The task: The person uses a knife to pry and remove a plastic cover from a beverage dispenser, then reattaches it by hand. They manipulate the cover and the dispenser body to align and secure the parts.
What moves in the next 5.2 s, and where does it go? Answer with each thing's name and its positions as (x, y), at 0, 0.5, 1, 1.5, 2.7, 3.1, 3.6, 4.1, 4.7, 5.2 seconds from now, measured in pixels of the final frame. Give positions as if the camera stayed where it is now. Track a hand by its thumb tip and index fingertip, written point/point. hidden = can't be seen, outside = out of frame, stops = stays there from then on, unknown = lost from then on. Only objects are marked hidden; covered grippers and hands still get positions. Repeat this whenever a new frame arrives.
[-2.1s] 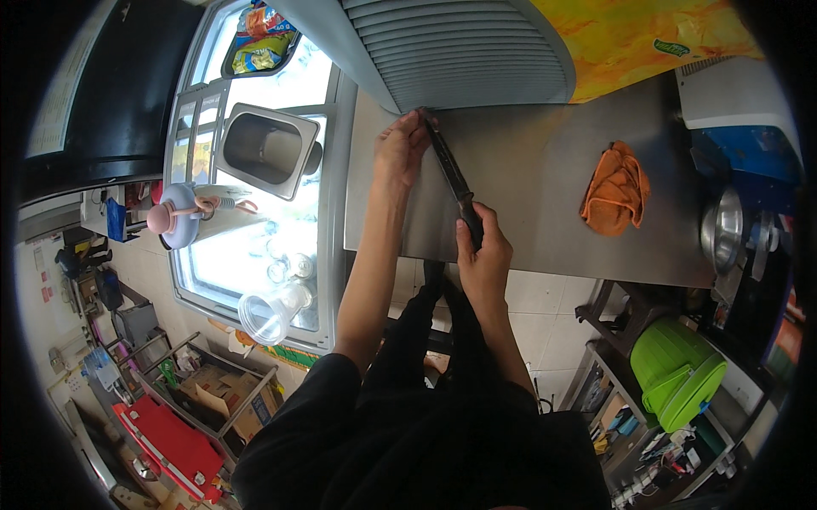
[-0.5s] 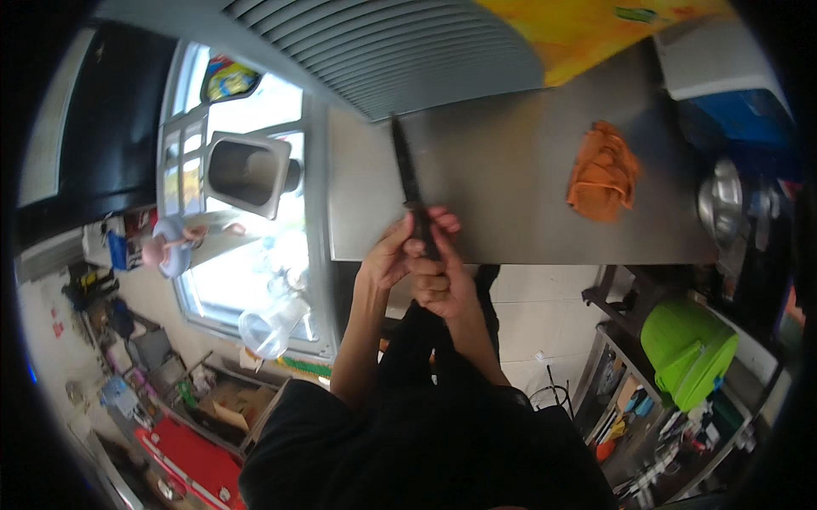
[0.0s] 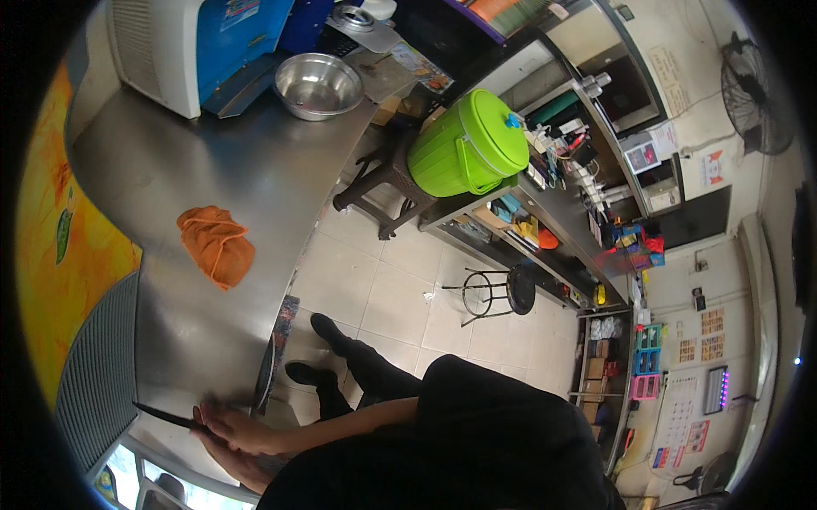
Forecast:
black kitchen knife: (176, 419) (176, 425) (187, 411) (188, 429) (186, 413) (191, 430) (188, 417) (187, 414) (182, 420) (169, 409)
left hand: (198, 409)/(205, 394) (190, 424)/(201, 417) (205, 423)/(212, 409) (200, 448)/(201, 418) (203, 420)/(212, 411) (199, 445)/(204, 420) (203, 420)/(212, 414) (206, 431)/(208, 413) (198, 435)/(202, 416) (186, 417)/(189, 410)
right hand: (207, 419)/(208, 418) (216, 445)/(211, 437) (224, 425)/(221, 416) (219, 426)/(225, 451) (239, 434)/(223, 411) (223, 438)/(237, 454) (227, 436)/(216, 413) (212, 411)/(224, 431) (210, 419)/(220, 437) (199, 423)/(196, 411)

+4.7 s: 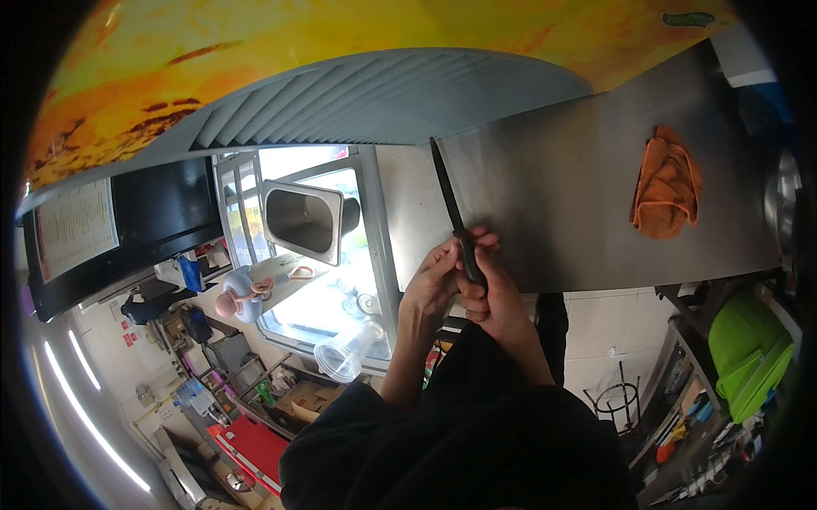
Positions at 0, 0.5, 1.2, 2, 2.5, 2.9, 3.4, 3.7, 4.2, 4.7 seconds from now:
black kitchen knife: (454, 212) (460, 194) (493, 197) (732, 178) stops
Nestea lemon tea dispenser: (370, 64) (370, 64) (370, 64) hidden hidden hidden hidden hidden outside outside
left hand: (455, 245)/(479, 237) (469, 222)/(478, 221) (397, 199)/(410, 185) (170, 9)/(143, 79) outside/(155, 55) outside/(193, 9) (226, 15)/(226, 6) (240, 55)/(246, 38) (469, 227)/(480, 208) (602, 229)/(609, 215)
right hand: (483, 250)/(467, 269) (473, 243)/(482, 229) (528, 226)/(512, 238) unknown

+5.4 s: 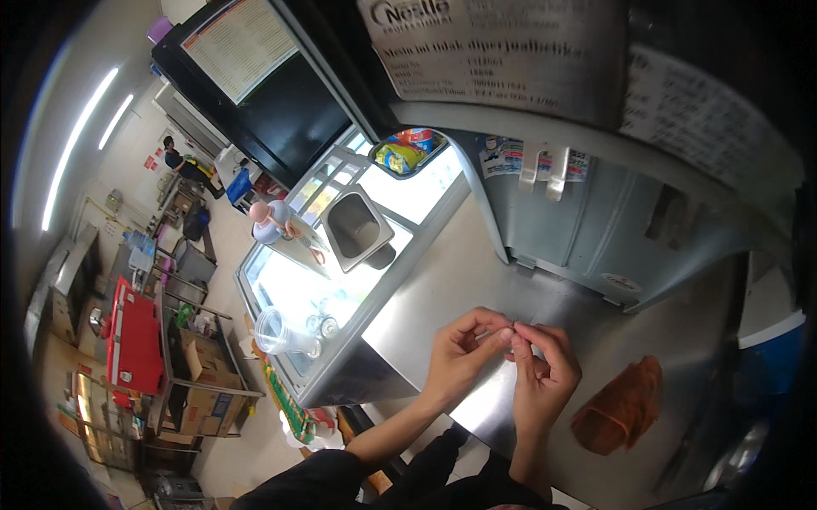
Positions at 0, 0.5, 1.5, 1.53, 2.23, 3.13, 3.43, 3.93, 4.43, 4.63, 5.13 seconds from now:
black kitchen knife: (692, 431) (692, 431) (692, 431) (692, 431) (692, 431) (692, 431) (692, 431) (693, 425) (671, 313) (640, 255) (617, 213)
small screw: (513, 329) (468, 245) hidden hidden hidden hidden hidden hidden hidden hidden hidden
left hand: (508, 332)/(511, 320) (454, 252)/(459, 237) (425, 127)/(408, 122) (424, 128)/(408, 122) (420, 136)/(402, 116) (422, 133)/(404, 115) (416, 144)/(397, 123) (598, 506)/(629, 477) (584, 355)/(585, 315) (604, 298)/(630, 264) (630, 286)/(646, 257)
right hand: (518, 332)/(520, 323) (469, 261)/(483, 236) (455, 137)/(465, 124) (453, 136)/(463, 123) (443, 135)/(451, 126) (449, 137)/(458, 119) (474, 300)/(492, 274) (669, 460)/(691, 453) (685, 410)/(706, 373) (671, 343)/(681, 298) (659, 309)/(665, 271)

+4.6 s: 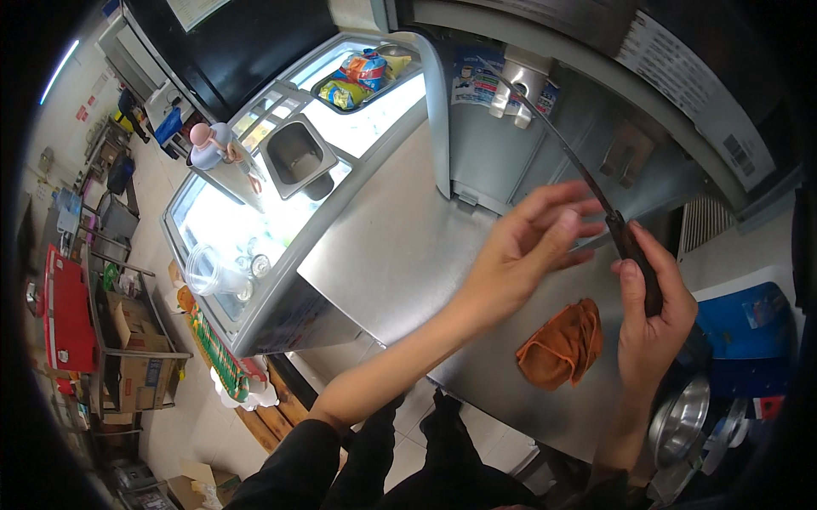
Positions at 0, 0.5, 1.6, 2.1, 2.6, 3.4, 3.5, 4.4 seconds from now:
black kitchen knife: (594, 191) (571, 148) (578, 148) (582, 149) (589, 146) (591, 142) (594, 141) (603, 138)
left hand: (572, 212)/(589, 193) (593, 207)/(604, 188) (600, 199)/(608, 188) (605, 198)/(613, 191) (609, 195)/(616, 180) (632, 174)/(623, 196) (634, 167)/(618, 205) (650, 169)/(643, 192)
right hand: (627, 266)/(634, 228) (615, 234)/(619, 204) (628, 229)/(626, 200) (633, 225)/(629, 196) (636, 219)/(632, 194) (644, 262)/(673, 217) (652, 265)/(674, 217) (687, 223)/(686, 213)

